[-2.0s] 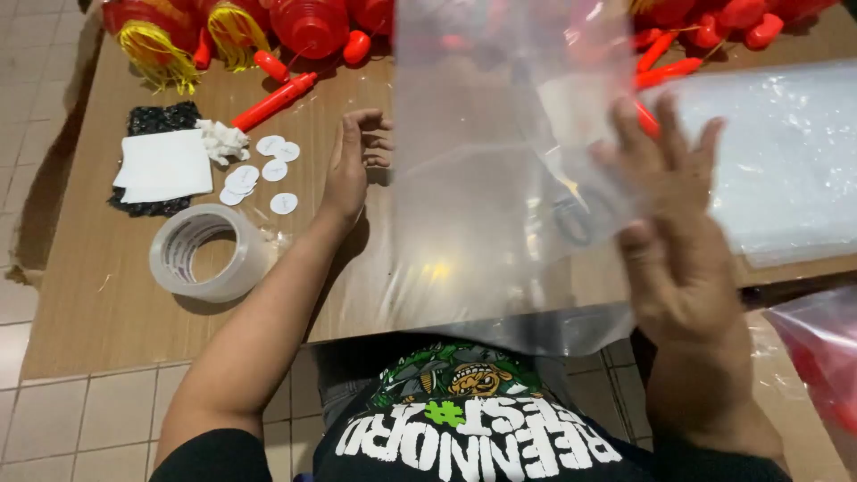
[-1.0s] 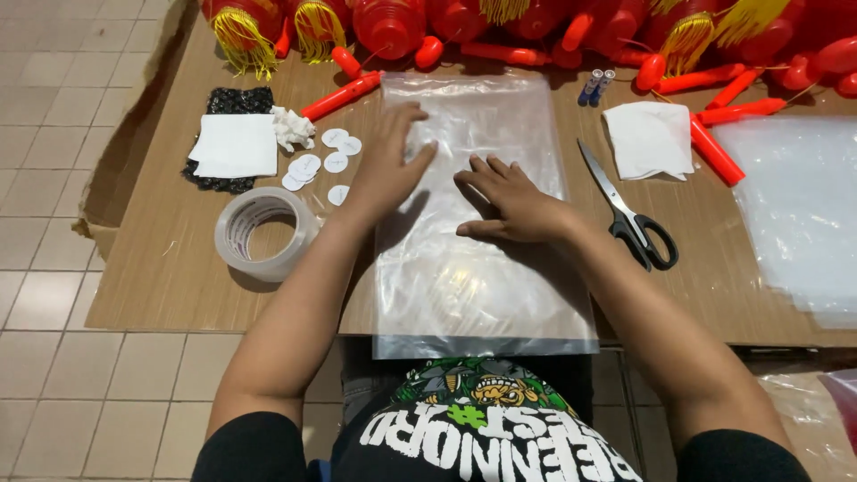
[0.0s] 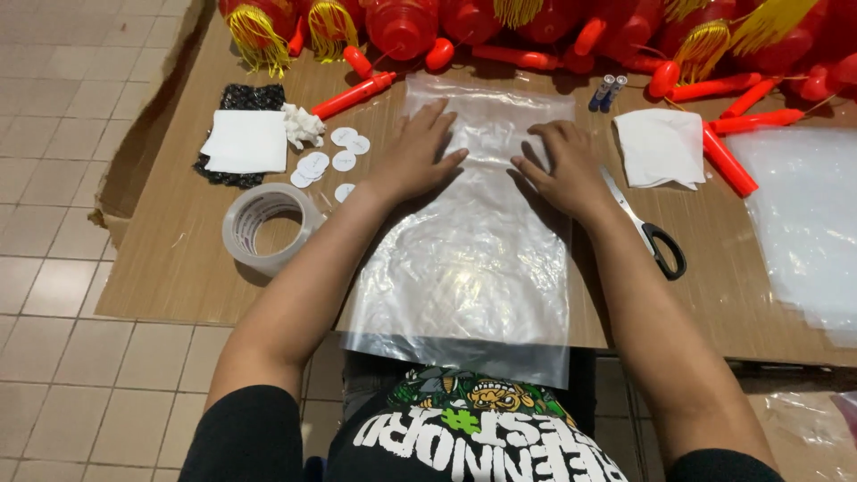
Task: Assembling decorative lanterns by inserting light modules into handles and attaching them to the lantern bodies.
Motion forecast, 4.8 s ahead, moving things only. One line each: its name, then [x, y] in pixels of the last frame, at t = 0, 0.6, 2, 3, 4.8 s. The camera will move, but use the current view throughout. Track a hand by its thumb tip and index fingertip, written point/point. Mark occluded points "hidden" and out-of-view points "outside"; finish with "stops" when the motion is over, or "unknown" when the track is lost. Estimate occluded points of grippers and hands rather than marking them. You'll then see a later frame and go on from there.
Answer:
clear plastic bag: [471, 225] [475, 231] [486, 239] [494, 209] [492, 201]
left hand: [466, 155]/[455, 116] [458, 112]/[445, 87] [523, 150]/[513, 123] [497, 234]/[502, 191] [495, 212]/[497, 197]
right hand: [517, 163]/[529, 133] [505, 174]/[514, 144] [544, 140]/[551, 114] [529, 138]/[535, 124] outside

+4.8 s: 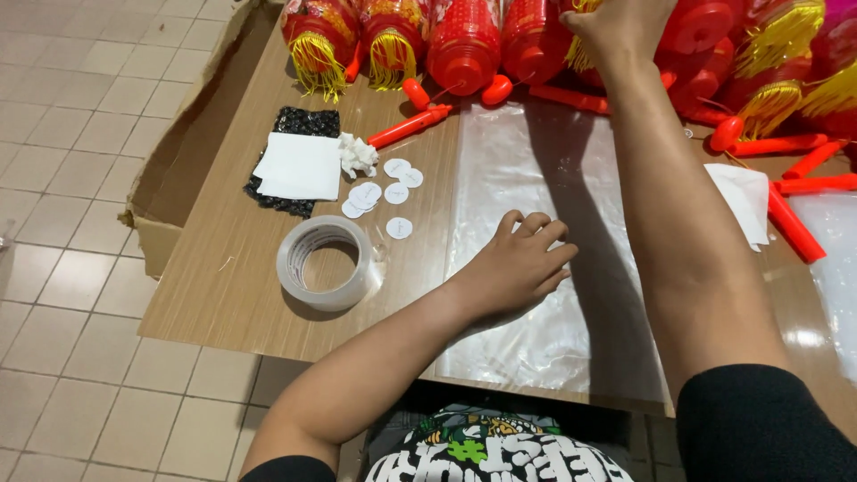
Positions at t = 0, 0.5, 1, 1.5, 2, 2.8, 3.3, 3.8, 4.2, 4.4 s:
red floral lantern with yellow tassel: [623, 20] [684, 29] [846, 52] [791, 145] [611, 161] [622, 153] stops
red tubular lantern handle: hidden hidden hidden [489, 161] [486, 203] [547, 207] [527, 253] [531, 252] [544, 233] [528, 254]
red handle cap with wire: hidden hidden hidden [497, 128] [500, 148] [577, 191] [568, 220] stops
left hand: [564, 271]/[566, 256] [563, 266]/[564, 254] [546, 213]/[533, 165] [501, 175]/[490, 175] [493, 166]/[497, 172] [553, 232]/[542, 196] [557, 215]/[560, 236] [562, 226]/[565, 233] [568, 244]/[548, 218] [561, 227]/[556, 234]

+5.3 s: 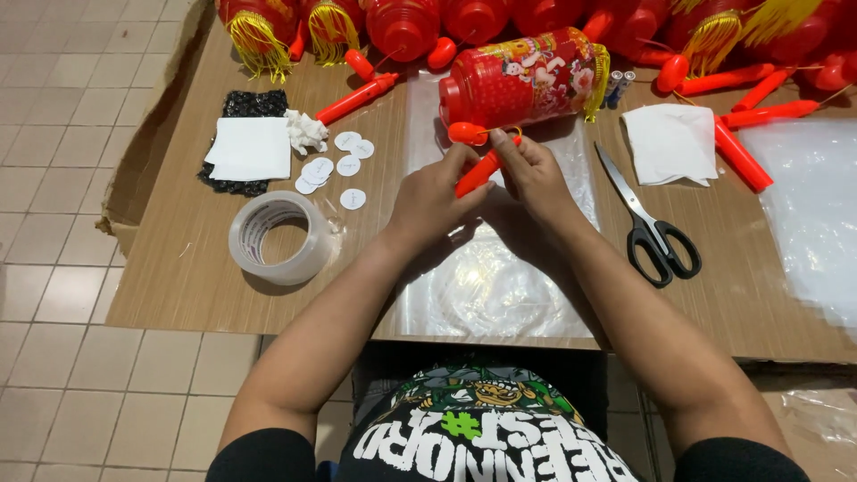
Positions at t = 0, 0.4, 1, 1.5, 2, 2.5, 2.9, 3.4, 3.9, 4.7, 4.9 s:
red tubular lantern handle: [477, 174] [461, 199] [452, 200] [474, 178] [476, 180] [474, 177] [478, 172] [474, 178] [449, 191] [462, 194] [459, 198]
red handle cap with wire: [501, 151] [491, 163] [489, 164] [497, 158] [497, 158] [494, 159] [494, 161] [494, 163] [500, 162] [488, 193] [487, 194]
left hand: [489, 187]/[476, 164] [480, 175]/[483, 181] [469, 165]/[483, 189] [489, 186]/[474, 174] [492, 187]/[479, 175] [490, 185]/[480, 169] [485, 175]/[489, 171] [494, 188]/[474, 171] [461, 142]/[474, 172] [481, 161]/[483, 165] [482, 166]/[483, 167]
right hand: [497, 130]/[499, 172] [495, 133]/[497, 173] [482, 140]/[477, 175] [486, 135]/[491, 169] [488, 144]/[485, 169] [486, 137]/[491, 172] [492, 141]/[495, 171] [489, 134]/[493, 166] [499, 138]/[502, 165] [613, 84]/[630, 53] [600, 91]/[607, 70]

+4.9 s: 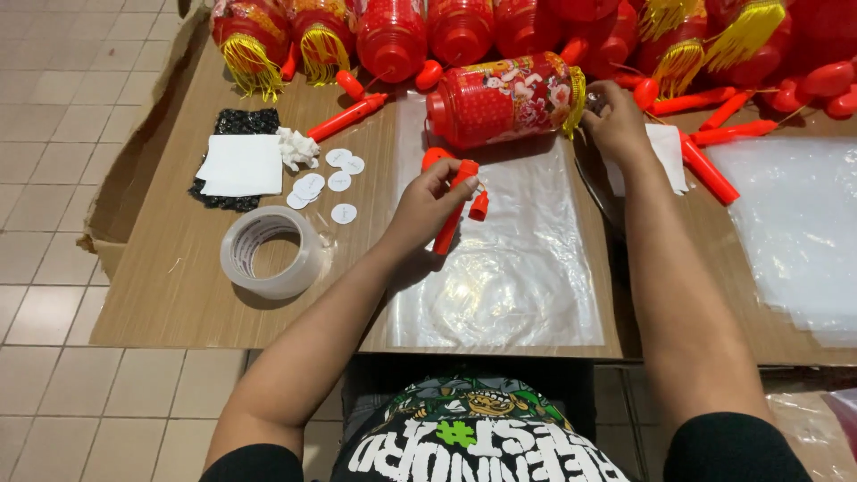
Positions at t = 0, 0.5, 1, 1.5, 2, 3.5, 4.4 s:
red tubular lantern handle: [453, 210] [469, 202] [473, 201] stops
blue AA battery: [591, 102] [608, 85] [479, 163] [489, 162] hidden hidden hidden
blue AA battery: [601, 106] [623, 81] [498, 164] [511, 157] [519, 134] [493, 161] [486, 172]
left hand: [475, 180]/[476, 180] [483, 186]/[482, 177] [485, 200]/[487, 175] stops
right hand: [583, 110]/[588, 91] [604, 79]/[612, 74] [488, 170]/[471, 151] [495, 173]/[473, 152] [504, 157]/[485, 133] [488, 165]/[479, 140] [497, 159]/[485, 147]

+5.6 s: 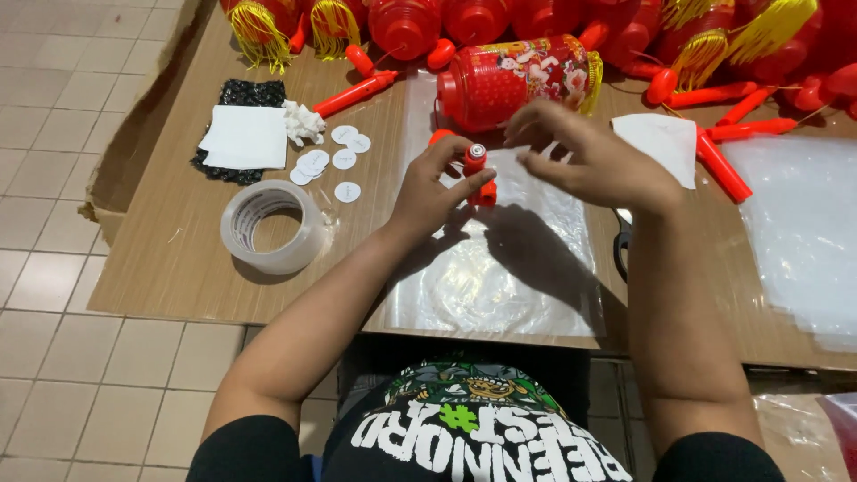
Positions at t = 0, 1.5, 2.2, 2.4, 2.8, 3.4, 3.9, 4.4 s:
red tubular lantern handle: [474, 171] [518, 186] [509, 188] [510, 189] [510, 189] [511, 190] [508, 192] [515, 198]
red handle cap with wire: [487, 194] [472, 178] [469, 182] [470, 183] [469, 188] [471, 189] [469, 184] [476, 182]
blue AA battery: [475, 153] [495, 173] hidden hidden hidden hidden hidden hidden
left hand: [492, 176]/[480, 157] [473, 189]/[478, 173] [475, 182]/[485, 169] [478, 180]/[486, 176] [477, 177]/[468, 196] [482, 178]/[465, 200] [476, 193]/[470, 181] [485, 199]/[478, 183]
right hand: [516, 164]/[500, 144] [511, 199]/[512, 185] [510, 203]/[499, 179] [510, 204]/[498, 179] [513, 204]/[499, 179] [508, 204]/[497, 179] [504, 205]/[495, 187] [517, 186]/[496, 201]

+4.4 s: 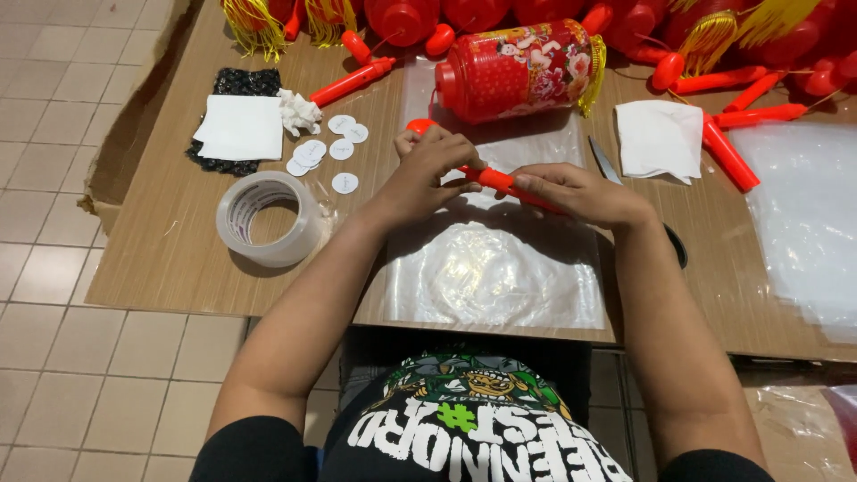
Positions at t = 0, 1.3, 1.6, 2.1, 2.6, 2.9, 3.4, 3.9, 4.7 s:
red tubular lantern handle: [516, 189] [505, 176] [514, 169] [509, 162] [496, 164] [494, 164] [499, 173] [492, 172] [492, 141]
red handle cap with wire: [475, 173] [474, 161] [475, 159] [469, 152] [466, 152] [466, 154] [464, 164] [466, 161] [469, 119]
left hand: [485, 190]/[477, 173] [482, 175]/[485, 149] [480, 166]/[480, 146] [480, 164]/[476, 145] [482, 162]/[479, 144] [482, 163]/[479, 148] [476, 169]/[474, 156] [476, 167]/[474, 153] [451, 124]/[451, 108]
right hand: [517, 177]/[497, 192] [519, 172]/[511, 188] [514, 174]/[513, 162] [506, 180]/[509, 166] [506, 173]/[506, 168] [506, 171]/[505, 170] [496, 179]/[493, 169] [496, 174]/[487, 180] [504, 152]/[483, 149]

